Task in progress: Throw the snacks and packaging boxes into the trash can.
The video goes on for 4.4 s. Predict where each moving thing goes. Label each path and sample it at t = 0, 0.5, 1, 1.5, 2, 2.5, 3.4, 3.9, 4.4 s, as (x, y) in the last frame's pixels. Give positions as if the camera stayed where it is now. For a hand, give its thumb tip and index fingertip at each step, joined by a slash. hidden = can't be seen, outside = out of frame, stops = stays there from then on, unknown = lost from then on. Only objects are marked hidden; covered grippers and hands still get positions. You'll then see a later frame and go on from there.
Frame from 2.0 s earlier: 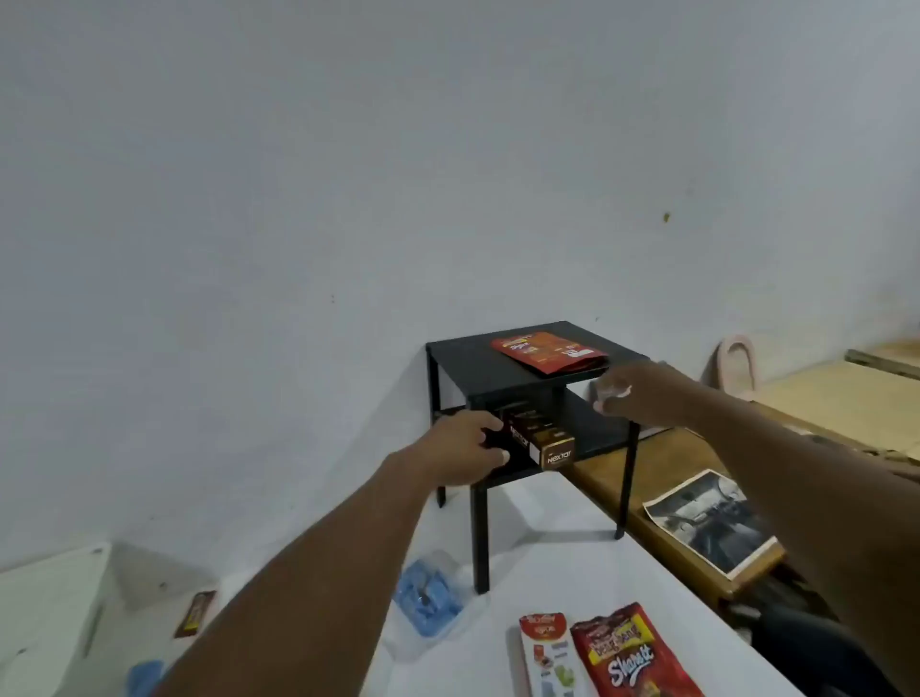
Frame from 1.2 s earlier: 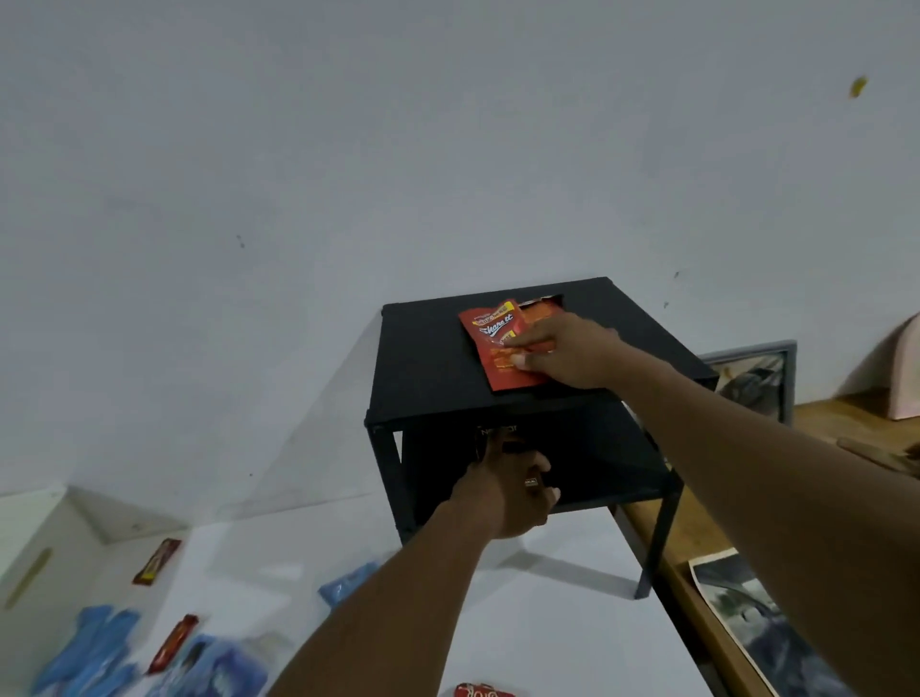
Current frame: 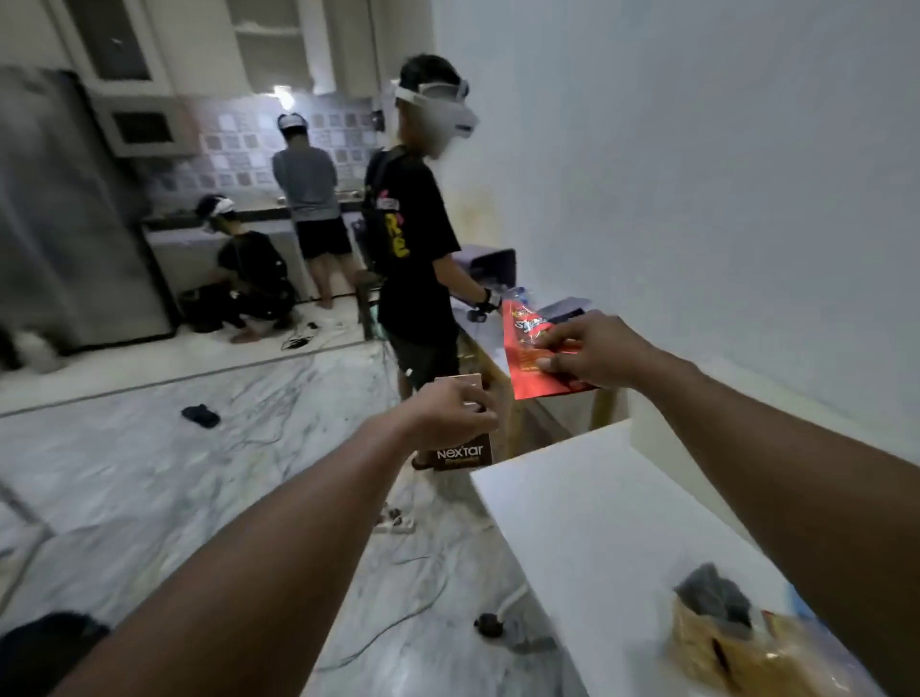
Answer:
red Share It snack pouch: (539, 352) (241, 610) outside outside stops
brown Nextar box: (460, 425) (181, 691) outside outside hidden hidden hidden hidden hidden
red and white Astor box: outside outside outside outside outside outside outside outside (543, 553)
left hand: (496, 421)/(505, 414) (221, 676)/(223, 662) outside (291, 639)/(291, 628) (742, 639)/(735, 617) unknown
right hand: (535, 365)/(531, 347) (252, 628)/(249, 619) outside (305, 623)/(307, 620) (814, 675)/(791, 645) unknown

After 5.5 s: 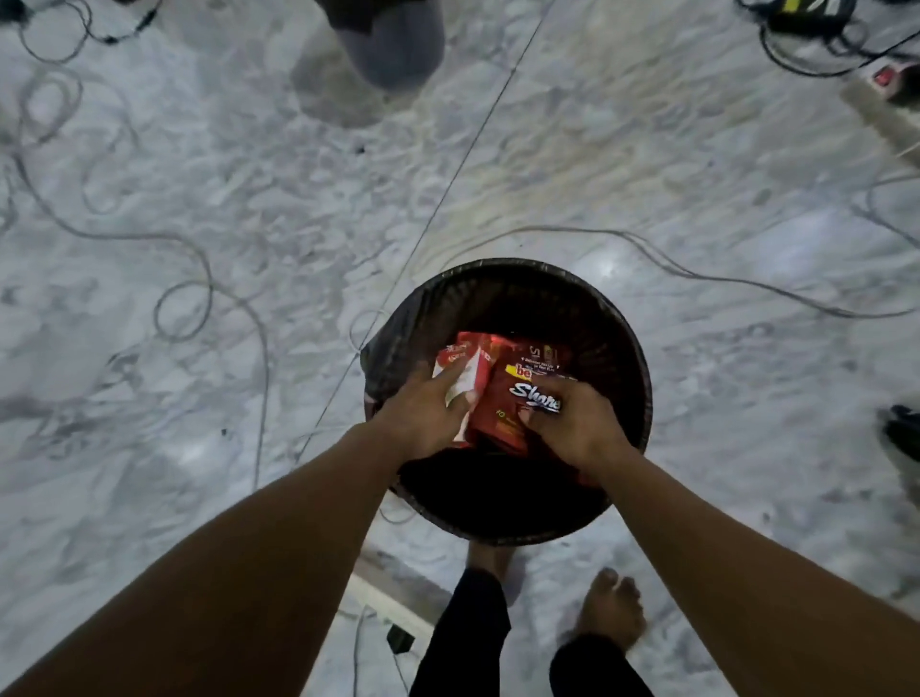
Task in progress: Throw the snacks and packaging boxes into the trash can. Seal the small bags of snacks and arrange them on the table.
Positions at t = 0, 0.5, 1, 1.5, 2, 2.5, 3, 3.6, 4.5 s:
red and white Astor box: (460, 385) (500, 695) hidden hidden hidden hidden hidden hidden hidden
red Beng-Beng Share It pouch: (520, 402) (559, 468) (559, 468) hidden hidden hidden hidden hidden hidden
left hand: (472, 391)/(464, 354) outside unknown

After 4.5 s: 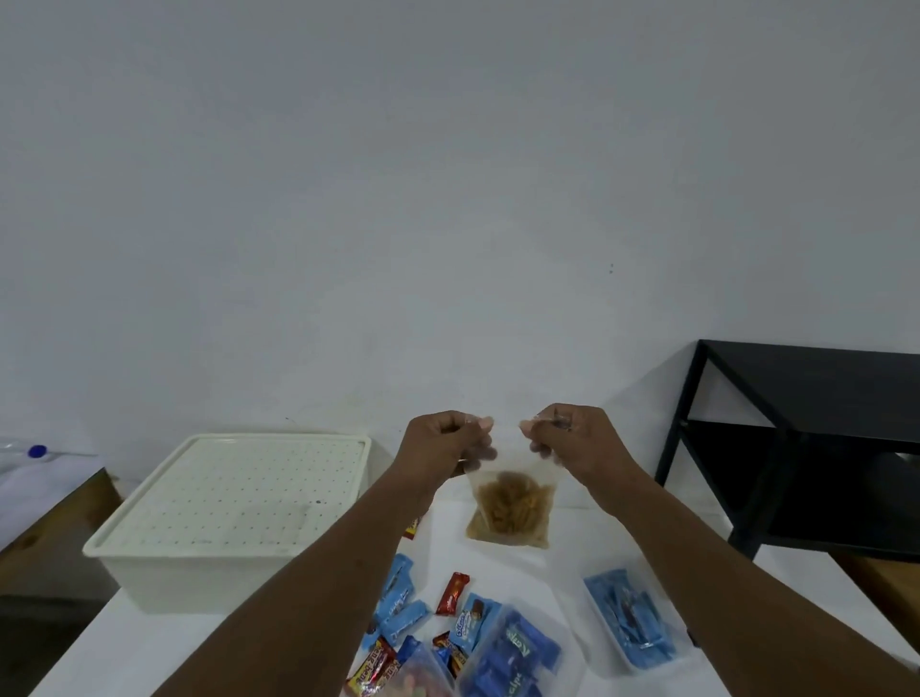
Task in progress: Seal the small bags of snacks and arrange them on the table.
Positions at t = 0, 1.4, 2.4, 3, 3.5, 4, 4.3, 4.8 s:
clear bag of golden-brown snacks: (513, 496) (533, 516) (533, 497) (534, 491) (552, 502) (561, 509) stops
left hand: (493, 423)/(490, 432) (523, 441)/(521, 458) (515, 461)/(520, 469) (534, 461)/(535, 454) (547, 479)/(549, 469) (551, 493)/(541, 479) (539, 506)/(523, 491) (373, 659)/(360, 637)
right hand: (523, 422)/(529, 438) (545, 422)/(540, 433) (556, 426)/(543, 409) (594, 439)/(598, 444) (573, 471)/(566, 463) (585, 491)/(579, 481) (564, 497)/(556, 493) (432, 655)/(429, 657)

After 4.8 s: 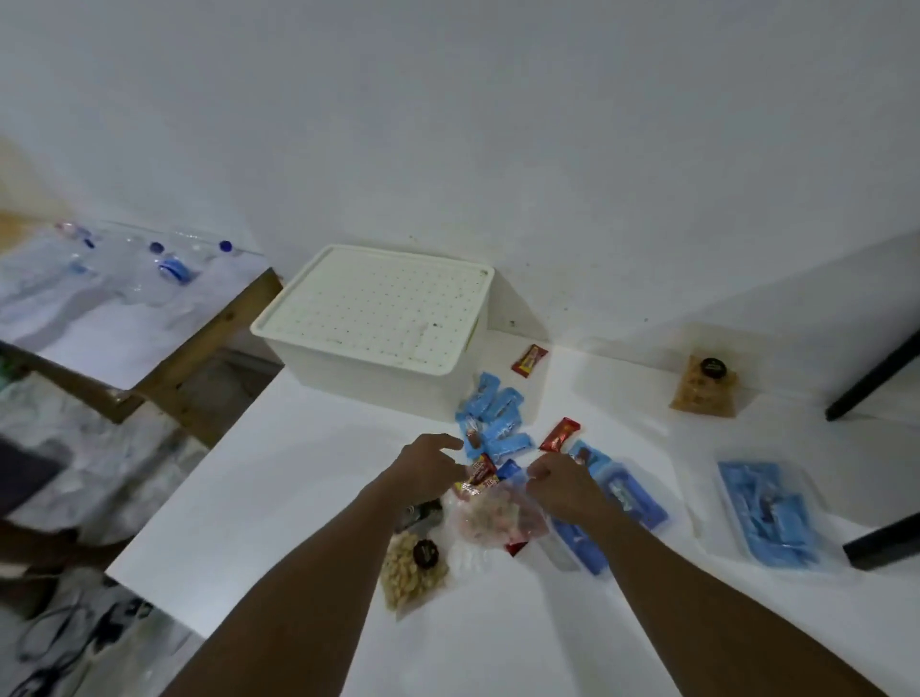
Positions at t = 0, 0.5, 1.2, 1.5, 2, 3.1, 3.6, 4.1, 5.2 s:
clear bag of pastel pink snacks: (496, 514) (491, 511) (543, 370) (538, 365) (518, 343) (555, 370) (550, 377) (562, 350) (652, 374)
left hand: (474, 474)/(464, 452) (491, 496)/(491, 476) (540, 310)/(539, 318) (536, 295)/(533, 304) (528, 277)/(519, 287) (531, 289)/(537, 313) (563, 299)/(569, 327) (560, 297)/(566, 322) (634, 356)/(645, 349)
right hand: (530, 485)/(527, 486) (535, 493)/(526, 484) (592, 330)/(596, 342) (577, 311)/(577, 324) (571, 286)/(571, 308) (560, 279)/(571, 295) (585, 297)/(587, 291) (592, 293)/(578, 306) (672, 352)/(664, 342)

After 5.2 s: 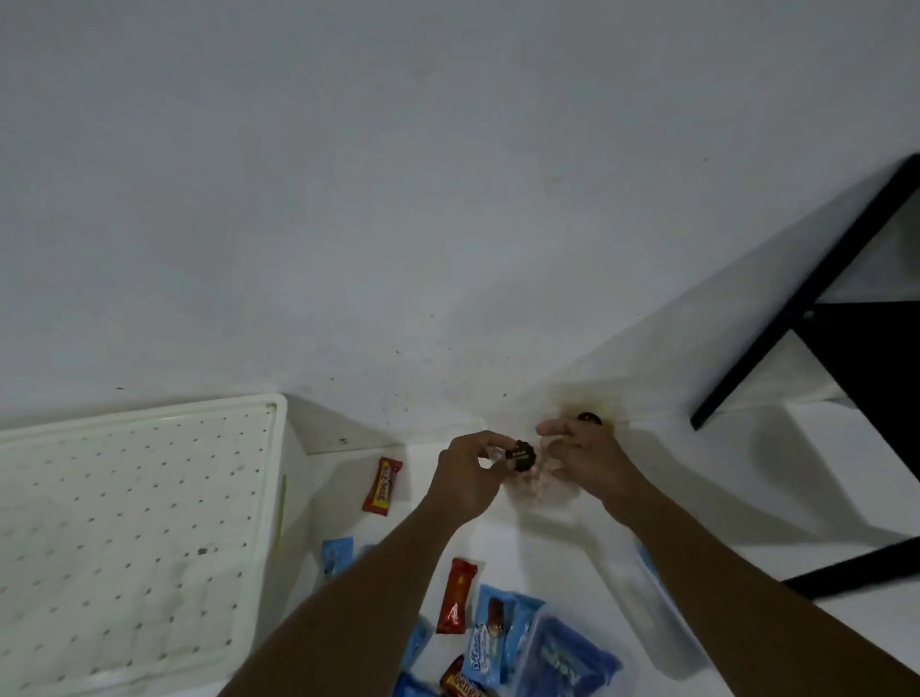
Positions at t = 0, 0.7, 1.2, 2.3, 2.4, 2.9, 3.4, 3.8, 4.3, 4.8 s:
left hand: (510, 463)/(518, 450) (451, 551)/(439, 521) outside (372, 671)/(370, 677) (375, 628)/(376, 638) (371, 588)/(388, 597) (371, 638)/(384, 606) (323, 651)/(357, 655) (422, 669)/(436, 696) (383, 621)/(405, 671)
right hand: (549, 442)/(536, 431) (492, 504)/(482, 496) outside outside/(449, 693) (461, 664)/(484, 657) (449, 630)/(462, 621) (467, 662)/(487, 648) (505, 665)/(471, 645) (428, 629)/(450, 586) (512, 575)/(500, 538)

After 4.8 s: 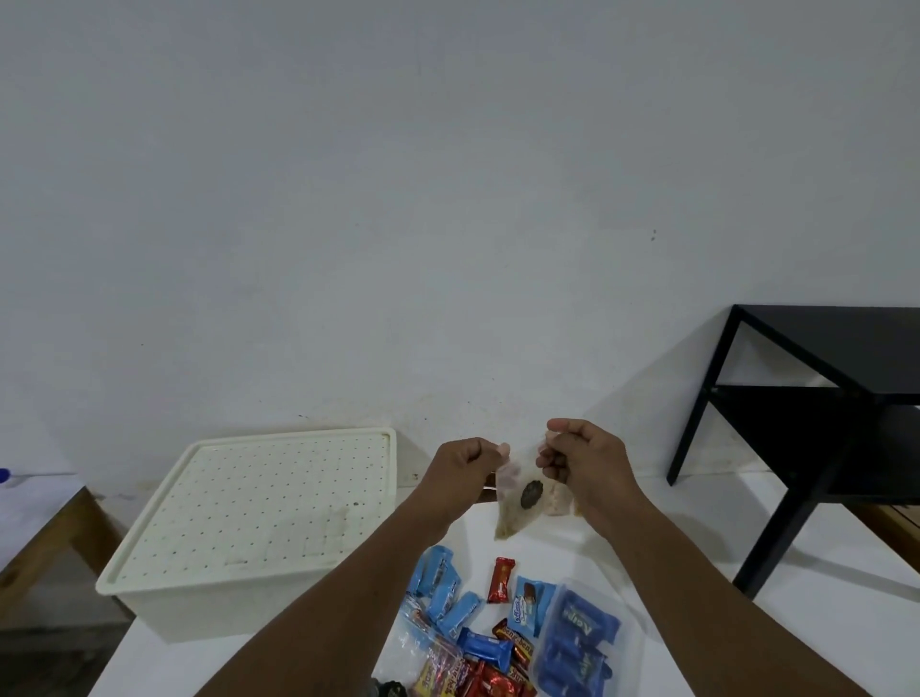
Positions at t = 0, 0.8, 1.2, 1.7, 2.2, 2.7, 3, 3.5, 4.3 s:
clear bag of pale nuts: (523, 497) (527, 509) (523, 478) (514, 471) (508, 488) stops
clear bag of dark cookies: (388, 688) (388, 688) (388, 688) (388, 688) outside (406, 685) (451, 563) (496, 541) (497, 553)
left hand: (505, 447)/(512, 469) (506, 499)/(515, 490) (503, 476)/(511, 471) (492, 484)/(492, 478) (413, 657)/(407, 636) (402, 626)/(382, 643) (438, 521)/(430, 531) (489, 470)/(482, 474) (511, 476)/(504, 484)
right hand: (551, 440)/(545, 429) (552, 490)/(540, 479) (538, 468)/(531, 460) (539, 471)/(530, 467) (454, 650)/(456, 655) (441, 626)/(437, 632) (481, 515)/(488, 523) (531, 466)/(532, 480) (531, 477)/(534, 490)

